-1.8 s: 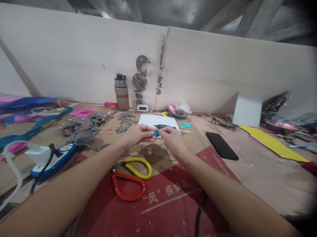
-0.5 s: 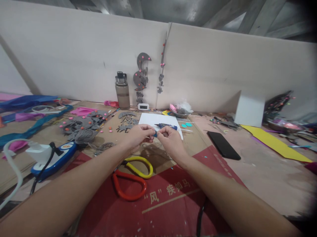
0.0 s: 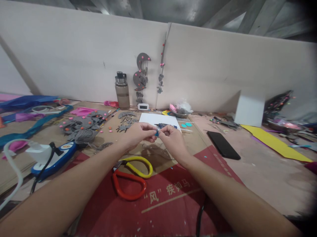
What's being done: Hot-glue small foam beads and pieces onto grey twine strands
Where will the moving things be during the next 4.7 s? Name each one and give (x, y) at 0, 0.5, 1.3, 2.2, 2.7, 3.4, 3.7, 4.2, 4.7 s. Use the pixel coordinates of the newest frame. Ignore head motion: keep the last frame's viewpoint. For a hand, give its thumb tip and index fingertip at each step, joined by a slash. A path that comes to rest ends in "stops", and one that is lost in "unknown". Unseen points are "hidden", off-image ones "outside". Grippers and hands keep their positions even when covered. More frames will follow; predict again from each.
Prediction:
blue hot glue gun: (165, 126) (165, 126) (165, 126) (165, 126) (165, 126) (166, 127) (166, 128) (171, 116) (157, 121)
small teal foam piece: (157, 134) (156, 135) (157, 136) (146, 125) (126, 112) (127, 108) (136, 114) (139, 117) (140, 118)
grey twine strand: (158, 150) (156, 150) (156, 151) (154, 146) (155, 146) (141, 148) (140, 148) (140, 147) (138, 147)
left hand: (158, 132)/(158, 131) (156, 132)/(156, 134) (157, 135)/(158, 136) (146, 122)/(145, 124) (125, 111)/(123, 112) (126, 108)/(125, 109) (135, 113)/(135, 114) (139, 116)/(138, 117) (140, 117)/(138, 118)
right hand: (160, 132)/(160, 135) (160, 133)/(160, 135) (160, 135)/(159, 137) (159, 133)/(158, 136) (161, 127)/(160, 132) (170, 129)/(174, 135) (172, 135)/(174, 135) (168, 130)/(167, 124) (157, 133)/(157, 130)

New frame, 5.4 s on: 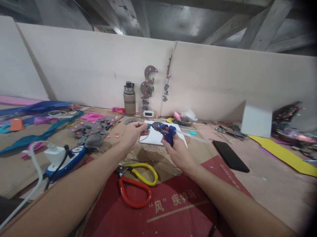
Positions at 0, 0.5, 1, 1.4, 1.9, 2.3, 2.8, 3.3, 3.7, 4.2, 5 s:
blue hot glue gun: (164, 129) (165, 129) (170, 129) (169, 136) (166, 133) stops
small teal foam piece: (149, 126) (148, 126) (144, 125) (152, 128) (157, 131) (158, 133) (158, 135) (163, 137) (164, 139) (161, 142) (161, 143)
grey twine strand: (146, 155) (146, 155) (144, 155) (150, 158) (158, 158) (166, 158) (166, 158) (167, 158) (169, 160) (168, 161) (166, 161)
left hand: (150, 125)/(148, 126) (149, 124)/(147, 126) (144, 124)/(142, 125) (151, 127)/(151, 128) (153, 130)/(155, 130) (155, 132)/(155, 133) (156, 133)/(156, 136) (163, 137)/(163, 139) (163, 136)/(163, 137) (161, 141)/(161, 142) (158, 142)/(160, 144)
right hand: (164, 140)/(163, 136) (164, 140)/(163, 136) (168, 137)/(168, 136) (172, 139)/(175, 141) (156, 138)/(162, 132) (162, 134)/(164, 138) (162, 134)/(165, 139) (167, 136)/(168, 139) (168, 138)/(168, 140) (166, 141)/(165, 142) (164, 142)/(162, 142)

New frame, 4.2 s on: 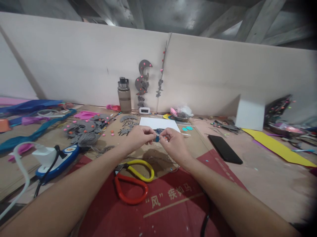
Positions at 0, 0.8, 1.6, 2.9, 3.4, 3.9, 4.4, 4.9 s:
small teal foam piece: (157, 138) (157, 139) (157, 138) (144, 127) (146, 128) (145, 126) (148, 125) (147, 122)
grey twine strand: (163, 157) (162, 157) (162, 157) (150, 147) (153, 151) (150, 147) (153, 152) (151, 153)
left hand: (157, 137)/(157, 139) (154, 139)/(156, 141) (157, 138)/(158, 139) (143, 126)/(144, 127) (144, 127)/(145, 128) (144, 126)/(144, 126) (146, 125)/(148, 125) (146, 121)/(145, 121)
right hand: (162, 137)/(160, 139) (160, 139)/(157, 138) (160, 137)/(160, 138) (167, 145)/(159, 158) unknown

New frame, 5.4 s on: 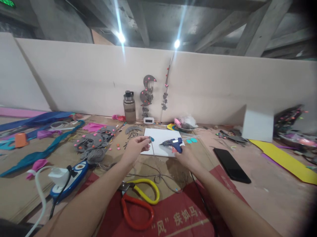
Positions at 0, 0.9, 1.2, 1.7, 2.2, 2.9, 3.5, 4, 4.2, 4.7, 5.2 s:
blue hot glue gun: (173, 144) (166, 142) (166, 142) (165, 143) (165, 143) (165, 143) (165, 143) (166, 143) (171, 138) (167, 142) (166, 143)
right hand: (176, 153)/(176, 151) (168, 154)/(165, 151) (168, 154)/(165, 151) (168, 155)/(165, 152) (168, 154)/(165, 152) (168, 154)/(164, 152) (167, 154)/(164, 153) (167, 154)/(165, 151) (171, 149)/(171, 146) (168, 155)/(166, 150) (168, 155)/(166, 150)

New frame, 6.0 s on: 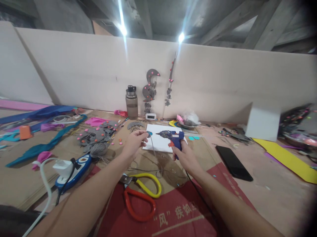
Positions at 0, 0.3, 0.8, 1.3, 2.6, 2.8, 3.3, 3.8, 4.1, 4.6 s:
blue hot glue gun: (172, 136) (173, 141) (175, 144) stops
small teal foam piece: (150, 134) (156, 139) (159, 140) (157, 140) (161, 145) (160, 144) (158, 141) (159, 142) (159, 142) (162, 144)
grey twine strand: (158, 163) (160, 168) (156, 164) (155, 166) (162, 168) (161, 168) (165, 168) (165, 168) (169, 166) (173, 168)
left hand: (150, 134)/(148, 134) (156, 140)/(154, 140) (157, 141)/(157, 139) (157, 139)/(156, 139) (163, 145)/(162, 146) (161, 143)/(160, 144) (158, 140)/(158, 140) (160, 140)/(159, 141) (160, 140)/(159, 141) (162, 143)/(161, 141)
right hand: (173, 147)/(173, 145) (174, 146)/(177, 149) (163, 149)/(167, 140) (162, 141)/(160, 141) (164, 140)/(164, 144) (163, 141)/(164, 145) (163, 144)/(164, 148) (164, 143)/(166, 149) (162, 142)/(163, 142) (166, 142)/(166, 144)

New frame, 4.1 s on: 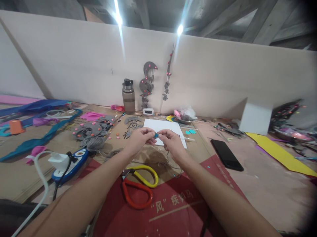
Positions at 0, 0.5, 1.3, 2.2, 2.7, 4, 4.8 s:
blue hot glue gun: (170, 136) (170, 136) (170, 136) (170, 136) (170, 136) (168, 137) (161, 129)
small teal foam piece: (156, 136) (159, 137) (159, 138) (157, 141) (158, 139) (140, 122) (143, 126)
grey twine strand: (166, 158) (170, 160) (170, 161) (170, 162) (169, 162) (144, 155) (143, 154)
left hand: (157, 134)/(156, 134) (159, 136)/(158, 135) (157, 135)/(158, 135) (156, 138)/(157, 141) (158, 138)/(158, 138) (140, 122)/(139, 123) (144, 125)/(143, 128)
right hand: (159, 135)/(160, 136) (163, 136)/(163, 138) (163, 137)/(162, 138) (160, 139)/(158, 139) (161, 137)/(160, 139) (173, 144)/(175, 144) (161, 138)/(160, 135)

